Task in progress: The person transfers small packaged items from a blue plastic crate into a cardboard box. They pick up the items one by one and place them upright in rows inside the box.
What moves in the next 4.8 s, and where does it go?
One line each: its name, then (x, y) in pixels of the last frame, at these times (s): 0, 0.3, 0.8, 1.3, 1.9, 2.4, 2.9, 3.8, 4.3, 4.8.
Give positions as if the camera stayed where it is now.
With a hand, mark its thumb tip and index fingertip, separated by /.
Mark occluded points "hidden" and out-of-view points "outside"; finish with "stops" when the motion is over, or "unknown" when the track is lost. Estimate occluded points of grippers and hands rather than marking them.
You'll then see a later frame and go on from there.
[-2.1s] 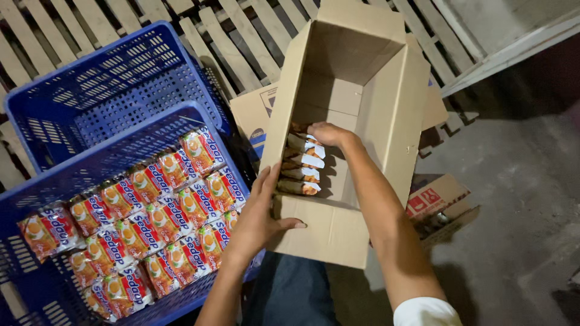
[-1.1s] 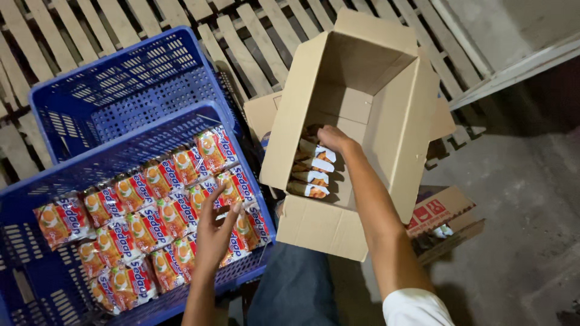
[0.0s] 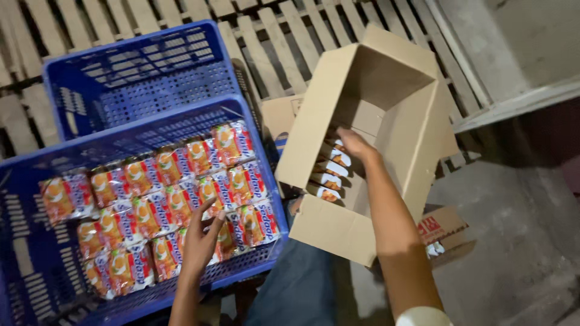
red and white Sedaap noodle packet: (233, 143) (233, 143) (233, 143) (235, 154) (282, 195) (345, 197) (357, 114) (329, 129) (326, 132) (326, 133)
left hand: (222, 214)/(217, 197) (214, 210)/(206, 199) (225, 142)/(224, 148) (238, 151)/(215, 134) (271, 175)/(260, 173) (318, 177)/(319, 186) (331, 205)/(332, 191) (329, 200)/(330, 195) stops
right hand: (338, 129)/(334, 138) (335, 123)/(342, 107) (342, 200)/(338, 191) (350, 200)/(345, 192) (298, 246)/(319, 193) (351, 214)/(352, 189) (359, 108)/(365, 110) (337, 121)/(335, 129) (326, 128)/(334, 124) (327, 125)/(335, 126)

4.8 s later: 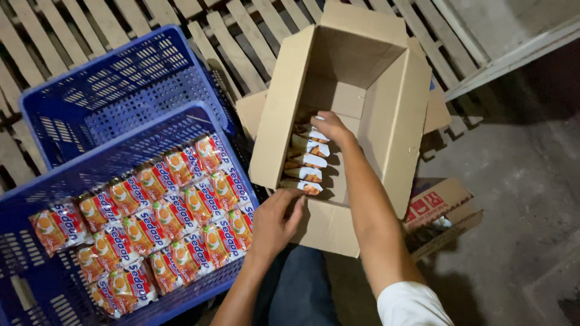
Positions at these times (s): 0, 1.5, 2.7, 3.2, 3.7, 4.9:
red and white Sedaap noodle packet: (59, 227) (59, 227) (88, 202) (197, 211) (228, 224) (324, 97)
left hand: (303, 200)/(305, 195) (133, 241)/(126, 234) (99, 199)/(54, 198) (164, 209)/(163, 204) (201, 223)/(199, 228) (300, 214)/(298, 186)
right hand: (307, 117)/(318, 115) (194, 283)/(202, 270) (214, 253)/(213, 251) (190, 268)/(183, 246) (209, 260)/(206, 228) (306, 111)/(315, 131)

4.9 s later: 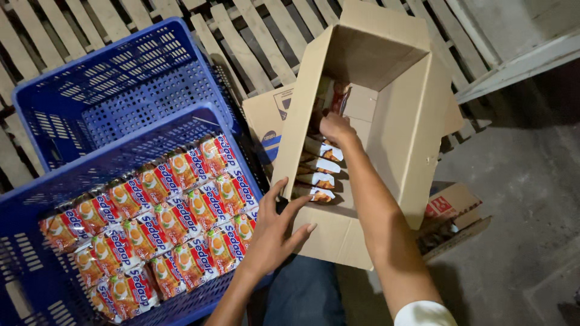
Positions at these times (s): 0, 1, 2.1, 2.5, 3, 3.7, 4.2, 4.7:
red and white Sedaap noodle packet: (319, 134) (328, 127) stops
red and white Sedaap noodle packet: (333, 98) (334, 95) (345, 95) (327, 112) (321, 114) (327, 115) stops
right hand: (315, 112)/(322, 132) (342, 89)/(349, 87) (340, 87)/(346, 74) (326, 90)/(335, 89) (330, 112)/(330, 118) (332, 95)/(330, 100) (328, 108)/(331, 104) (328, 115)/(337, 100)

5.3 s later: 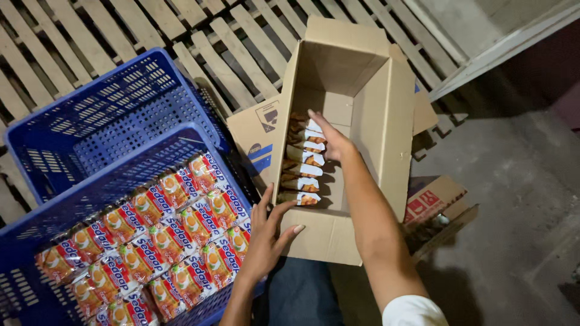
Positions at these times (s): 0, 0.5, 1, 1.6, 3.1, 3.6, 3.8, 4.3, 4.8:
red and white Sedaap noodle packet: (194, 281) (194, 281) (194, 281) (194, 281) (194, 281) (193, 282) (192, 283) (170, 277) (262, 229)
left hand: (299, 226)/(296, 205) (301, 228)/(299, 205) (300, 229)/(299, 206) (302, 227)/(300, 204) (194, 256)/(169, 250) (196, 273)/(166, 263) (193, 273)/(184, 264) (146, 273)/(161, 241) (242, 202)/(258, 186)
right hand: (310, 111)/(317, 113) (303, 117)/(314, 121) (309, 114)/(311, 115) (310, 123)/(311, 120) (217, 269)/(218, 261) (219, 266)/(221, 261) (221, 267)/(221, 261) (199, 295)/(194, 242) (256, 248)/(248, 220)

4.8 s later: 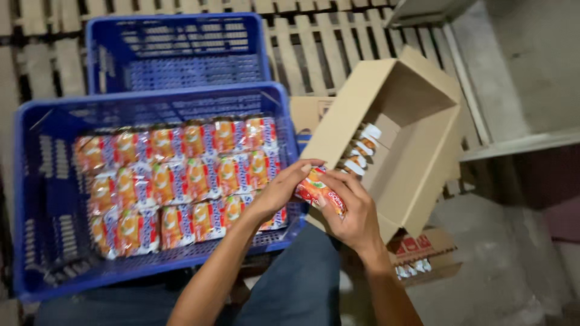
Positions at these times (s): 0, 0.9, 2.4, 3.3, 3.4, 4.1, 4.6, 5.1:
red and white Sedaap noodle packet: (322, 189) (380, 111) stops
left hand: (308, 162)/(321, 157) (361, 191)/(363, 176) (360, 207)/(369, 193) (210, 196)/(209, 181) (186, 190)/(182, 179) (174, 178)/(156, 173) (178, 172)/(159, 170) (170, 173)/(160, 164)
right hand: (317, 200)/(317, 176) (375, 105)/(378, 112) (399, 94)/(379, 101) (350, 131)/(348, 122) (314, 153)/(310, 142) (238, 224)/(238, 215) (240, 221)/(243, 212) (244, 219)/(243, 213)

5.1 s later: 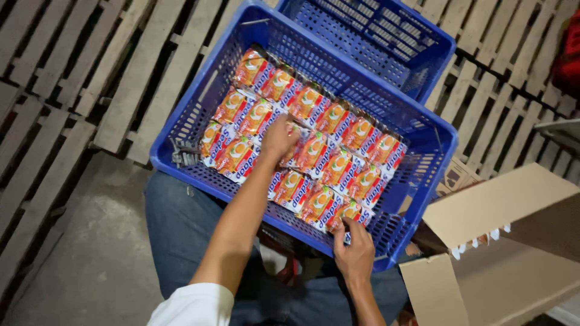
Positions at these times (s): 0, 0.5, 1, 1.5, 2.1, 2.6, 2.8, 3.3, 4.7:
red and white Sedaap noodle packet: (291, 145) (325, 163) (418, 242) outside (485, 202) (504, 205) (500, 204) (496, 205) hidden
open brown cardboard box: (505, 254) (505, 254) (505, 254) (513, 273) (523, 270) (539, 271) (543, 273) (547, 275) (528, 284)
left hand: (297, 134)/(292, 120) (326, 141)/(323, 127) (430, 210)/(405, 216) (467, 292)/(488, 281) (468, 284)/(469, 275) (470, 282)/(473, 273) (471, 283)/(476, 275) (465, 283)/(473, 275) (286, 162)/(287, 140)
right hand: (342, 226)/(343, 219) (342, 230)/(359, 208) (395, 244)/(422, 233) outside (497, 197)/(488, 203) (524, 203)/(519, 196) (507, 207)/(499, 204) (502, 210)/(497, 216) (367, 227)/(371, 210)

